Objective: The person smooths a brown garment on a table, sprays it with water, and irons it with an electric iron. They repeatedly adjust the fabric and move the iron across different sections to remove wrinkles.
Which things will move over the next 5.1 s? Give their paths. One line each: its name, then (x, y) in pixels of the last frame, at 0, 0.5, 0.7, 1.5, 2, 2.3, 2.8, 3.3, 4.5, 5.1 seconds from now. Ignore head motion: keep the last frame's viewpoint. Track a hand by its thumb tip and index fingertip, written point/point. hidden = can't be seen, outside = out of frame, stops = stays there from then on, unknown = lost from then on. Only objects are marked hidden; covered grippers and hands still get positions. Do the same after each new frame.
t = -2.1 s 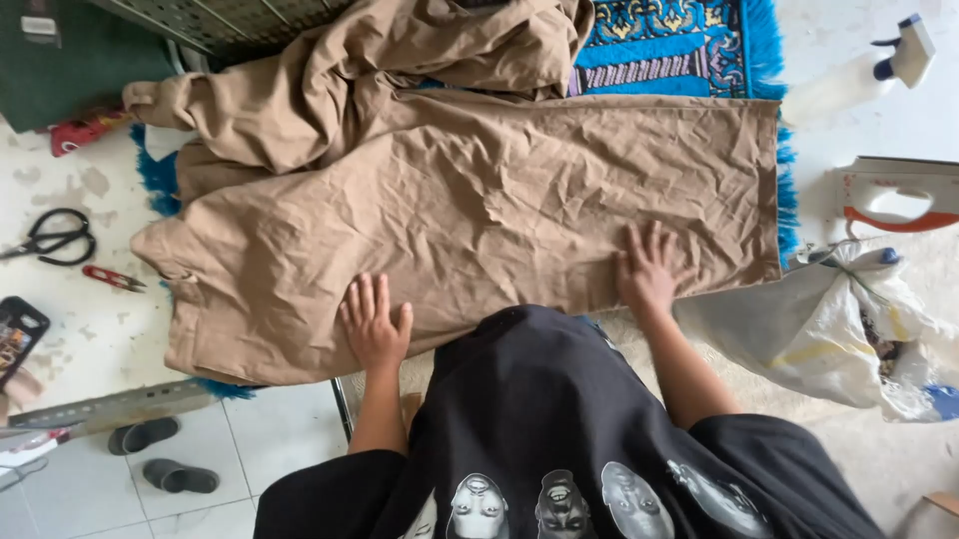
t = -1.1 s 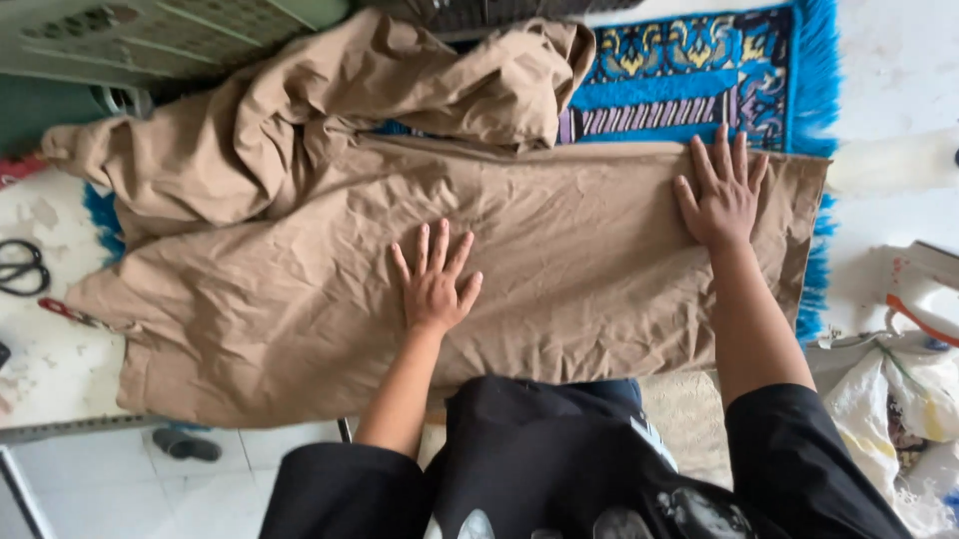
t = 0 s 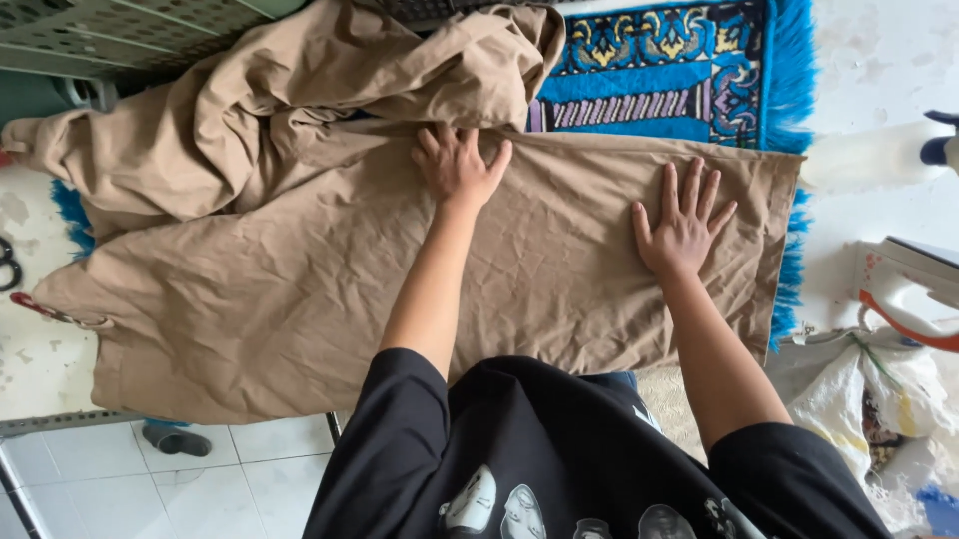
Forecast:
brown trousers: (405, 232) (401, 229) (400, 233) (409, 233) (406, 247) (398, 245) (396, 246) (385, 230) stops
white spray bottle: (887, 156) (887, 156) (887, 156) (887, 156) (887, 156) (887, 156) (853, 343) (559, 432) (521, 515) outside
left hand: (507, 148)/(472, 138) (519, 109)/(487, 120) (507, 143)/(487, 121) (515, 334)/(515, 299) (324, 381)/(287, 379) (341, 380)/(346, 383) (376, 408)/(347, 390) (373, 391)/(387, 392) (300, 355)/(286, 349) (461, 225)/(457, 223)
right hand: (634, 206)/(670, 164) (635, 204)/(671, 164) (634, 208)/(667, 169) (693, 305)/(721, 275) (731, 293)/(775, 274) (907, 145)/outside (884, 369)/outside (597, 412)/(572, 376) (497, 505)/(511, 499) outside

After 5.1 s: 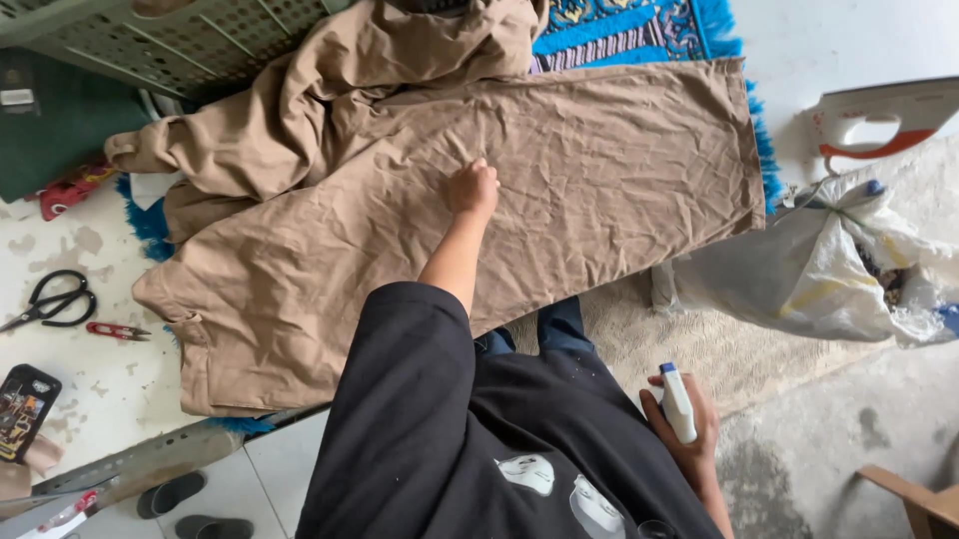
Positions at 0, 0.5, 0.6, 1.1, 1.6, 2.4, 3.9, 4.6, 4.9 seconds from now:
white spray bottle: (671, 412) (703, 397) (711, 396) (709, 380) (668, 403) (722, 403) (555, 306) (619, 366) (614, 395)
left hand: (491, 179)/(486, 180) (482, 178)/(485, 179) (481, 207)/(483, 216) (422, 379)/(427, 411) (473, 375)/(491, 351) (334, 465)/(333, 475) (424, 465)/(424, 471) (388, 453)/(387, 454) (421, 390)/(417, 397)
right hand: (644, 393)/(653, 385) (680, 376)/(687, 370) (695, 374)/(703, 362) (690, 361)/(703, 356) (646, 390)/(658, 379) (715, 380)/(723, 378) (532, 309)/(539, 289) (595, 364)/(606, 348) (592, 397)/(599, 379)

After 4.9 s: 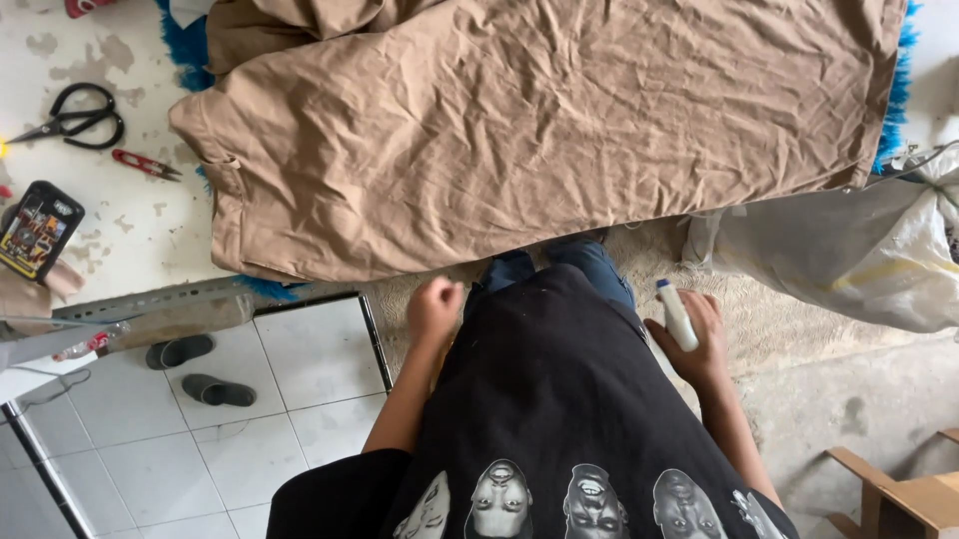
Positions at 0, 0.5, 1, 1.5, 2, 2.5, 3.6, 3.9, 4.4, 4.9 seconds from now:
white spray bottle: (671, 322) (703, 333) (787, 300) (866, 221) outside outside outside stops
white and orange iron: outside outside outside outside outside outside (924, 141) (682, 193) (652, 158) (659, 50)
left hand: (459, 286)/(454, 293) (569, 296)/(547, 301) (565, 250)/(578, 207) (477, 341)/(478, 349) (552, 353)/(535, 351) (571, 381)/(550, 374) (567, 234)/(565, 227) (617, 168)/(589, 130) (591, 164)/(577, 117) (588, 163)/(575, 116)
right hand: (645, 321)/(659, 304) (690, 321)/(700, 312) (786, 286)/(798, 276) (883, 186)/(897, 181) outside outside outside (745, 179)/(751, 170) (679, 138)/(686, 143) outside/(689, 12)

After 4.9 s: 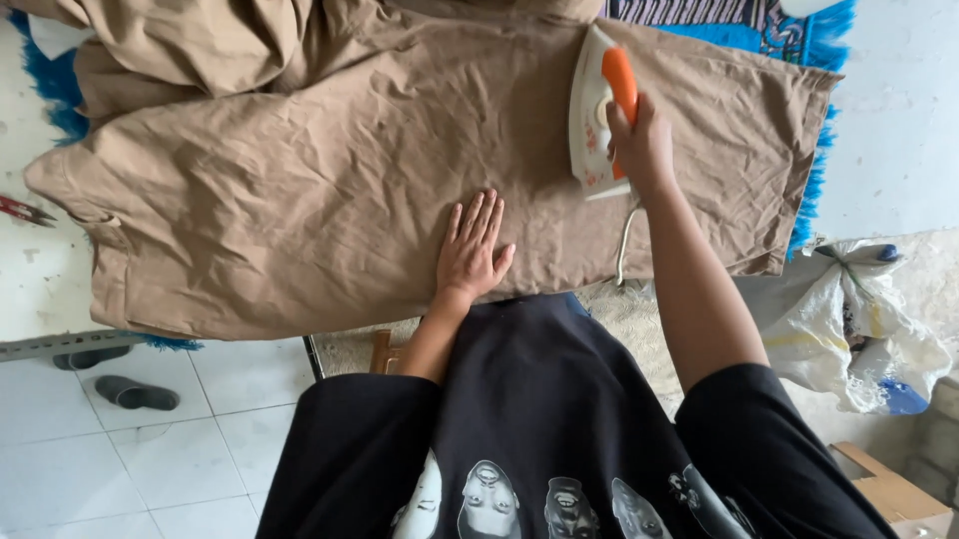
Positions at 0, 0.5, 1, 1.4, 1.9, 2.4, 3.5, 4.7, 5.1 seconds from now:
white and orange iron: (604, 112) (604, 263) (603, 94) (594, 254) (605, 112) (617, 222) (681, 135) (723, 173) (716, 239)
right hand: (613, 106)/(617, 116) (610, 276)/(618, 288) (614, 80)/(613, 97) (602, 267)/(612, 282) (617, 98)/(619, 120) (626, 235)/(637, 244) (696, 141)/(702, 147) (748, 187)/(749, 179) (740, 251)/(743, 251)

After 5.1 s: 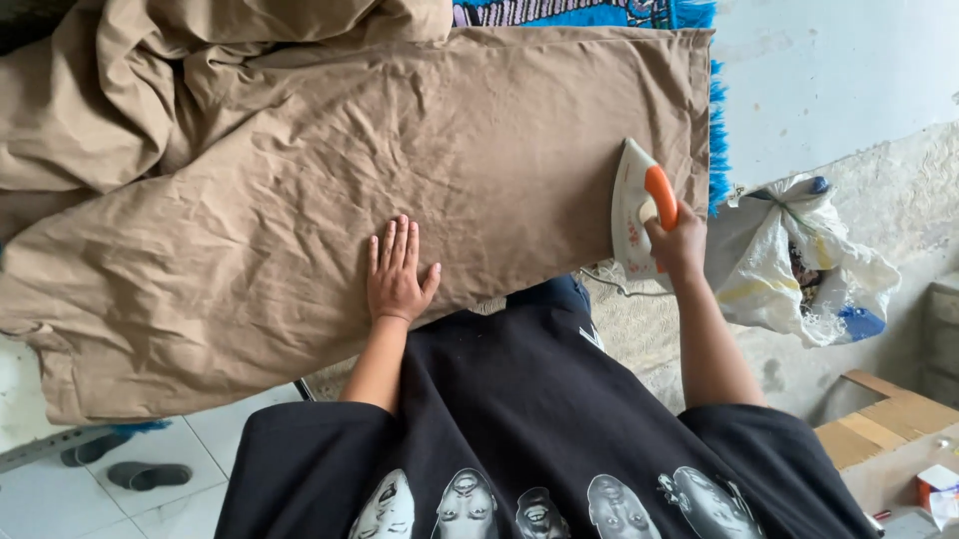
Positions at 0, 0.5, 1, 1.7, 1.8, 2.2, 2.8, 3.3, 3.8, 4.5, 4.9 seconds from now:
white and orange iron: (643, 210) (689, 110) (667, 143) (649, 172) (649, 121) (633, 144) (602, 79) (629, 228) (668, 69) (648, 177) (651, 57)
left hand: (437, 266)/(415, 223) (478, 271)/(457, 238) (554, 271)/(569, 241) (566, 309)/(575, 250) (571, 307)/(570, 247) (526, 260)/(504, 222) (451, 234)/(409, 214) stops
right hand: (653, 221)/(658, 219) (700, 121)/(699, 112) (684, 152)/(688, 129) (675, 188)/(673, 163) (667, 133)/(672, 105) (645, 155)/(659, 135) (630, 77)/(631, 67) (654, 245)/(659, 231) (679, 69)/(690, 47) (679, 184)/(683, 174) (674, 54)/(682, 55)

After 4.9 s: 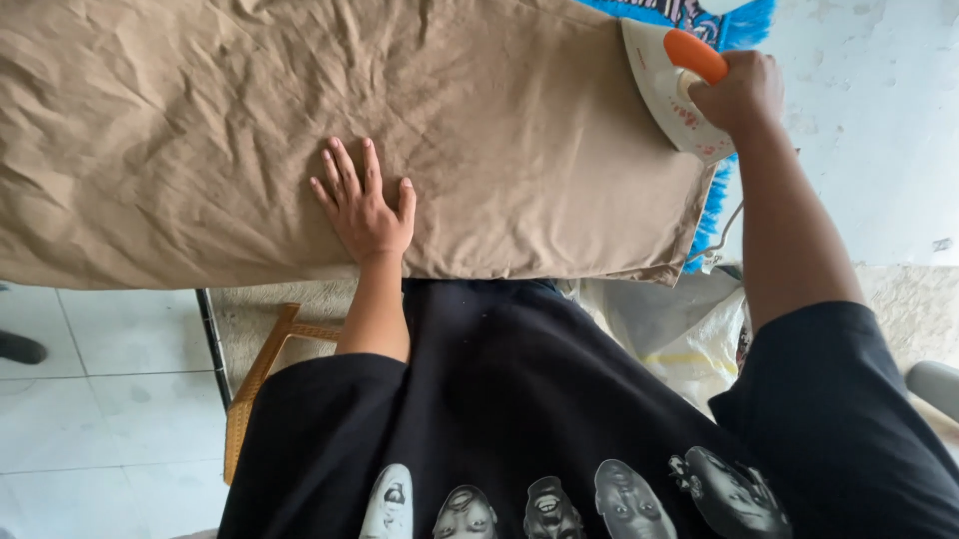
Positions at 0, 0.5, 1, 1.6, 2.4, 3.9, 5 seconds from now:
white and orange iron: (680, 84) (601, 241) (628, 50) (671, 173) (650, 217) (605, 220) (563, 258)
left hand: (405, 179)/(366, 138) (405, 181)/(364, 137) (404, 181)/(363, 138) (405, 183)/(366, 139) (407, 182)/(367, 138) (407, 185)/(367, 141) (413, 399)/(412, 412)
right hand: (704, 89)/(712, 93) (617, 263)/(625, 252) (639, 61)/(655, 39) (687, 185)/(704, 175) (668, 238)/(679, 227) (614, 251)/(608, 225) (575, 280)/(584, 261)

